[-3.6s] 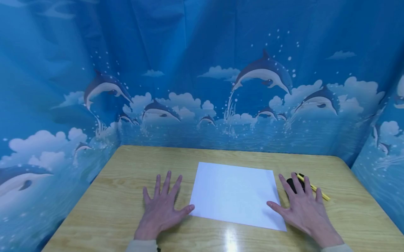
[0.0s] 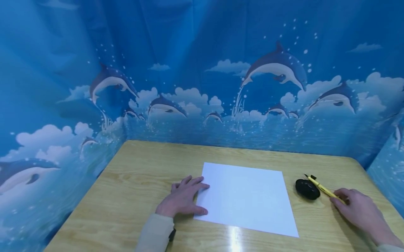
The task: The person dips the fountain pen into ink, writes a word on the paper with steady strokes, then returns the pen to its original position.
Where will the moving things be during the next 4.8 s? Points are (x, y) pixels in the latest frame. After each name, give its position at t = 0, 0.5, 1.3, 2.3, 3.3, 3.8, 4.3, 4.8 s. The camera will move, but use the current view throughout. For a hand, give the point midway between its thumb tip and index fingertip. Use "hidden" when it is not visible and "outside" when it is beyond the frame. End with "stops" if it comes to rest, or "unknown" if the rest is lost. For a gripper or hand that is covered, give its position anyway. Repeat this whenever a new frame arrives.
right hand: (334, 197) (341, 193) (343, 196) (333, 191) (326, 189) (321, 190) (319, 191) (317, 191)

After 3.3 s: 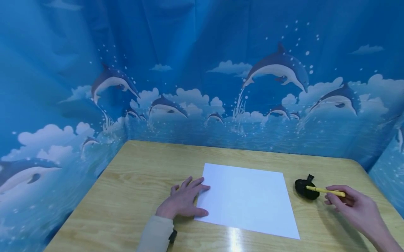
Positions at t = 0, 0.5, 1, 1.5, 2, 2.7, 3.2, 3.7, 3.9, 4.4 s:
right hand: (327, 191) (322, 192) (320, 193) (318, 193) (317, 193) (315, 192) (314, 192) (314, 191) stops

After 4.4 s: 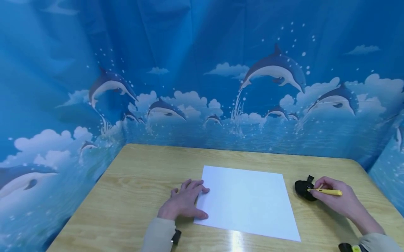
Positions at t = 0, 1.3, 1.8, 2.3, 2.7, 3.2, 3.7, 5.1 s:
yellow fountain pen: (324, 191) (306, 184) (285, 184) (267, 184) (261, 185) (246, 183) (233, 180) (222, 180)
right hand: (312, 190) (290, 179) (270, 181) (256, 182) (249, 182) (235, 182) (223, 181) (213, 183)

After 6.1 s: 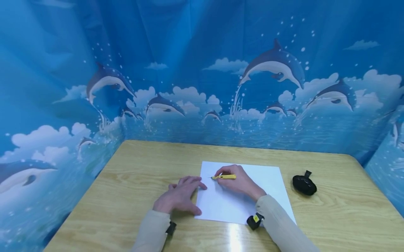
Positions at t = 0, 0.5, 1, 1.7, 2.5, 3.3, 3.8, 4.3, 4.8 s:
yellow fountain pen: (224, 177) (227, 177) (230, 178) (235, 178) (239, 179) (244, 180) (247, 180) (252, 181) (256, 182)
right hand: (215, 179) (218, 179) (221, 179) (226, 180) (231, 181) (236, 181) (239, 182) (243, 183) (247, 183)

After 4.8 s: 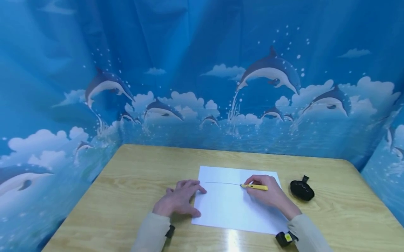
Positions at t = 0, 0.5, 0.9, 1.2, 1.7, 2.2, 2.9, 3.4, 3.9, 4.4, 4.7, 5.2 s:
yellow fountain pen: (254, 186) (258, 187) (262, 188) (263, 188) (269, 188) (272, 189) (278, 189) (280, 190) (282, 190) (284, 190) (284, 190) (264, 180)
right hand: (245, 187) (249, 188) (252, 189) (254, 189) (258, 189) (262, 189) (268, 190) (271, 190) (272, 190) (273, 190) (273, 190) (253, 179)

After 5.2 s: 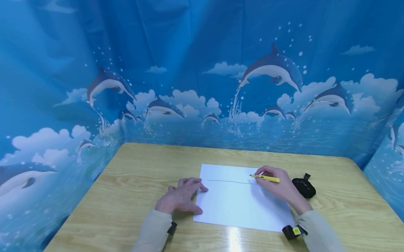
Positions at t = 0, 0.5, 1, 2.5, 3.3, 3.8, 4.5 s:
yellow fountain pen: (265, 178) (254, 170) (254, 169) (254, 172) (254, 173) stops
right hand: (255, 177) (245, 170) (246, 168) (245, 171) (244, 174) stops

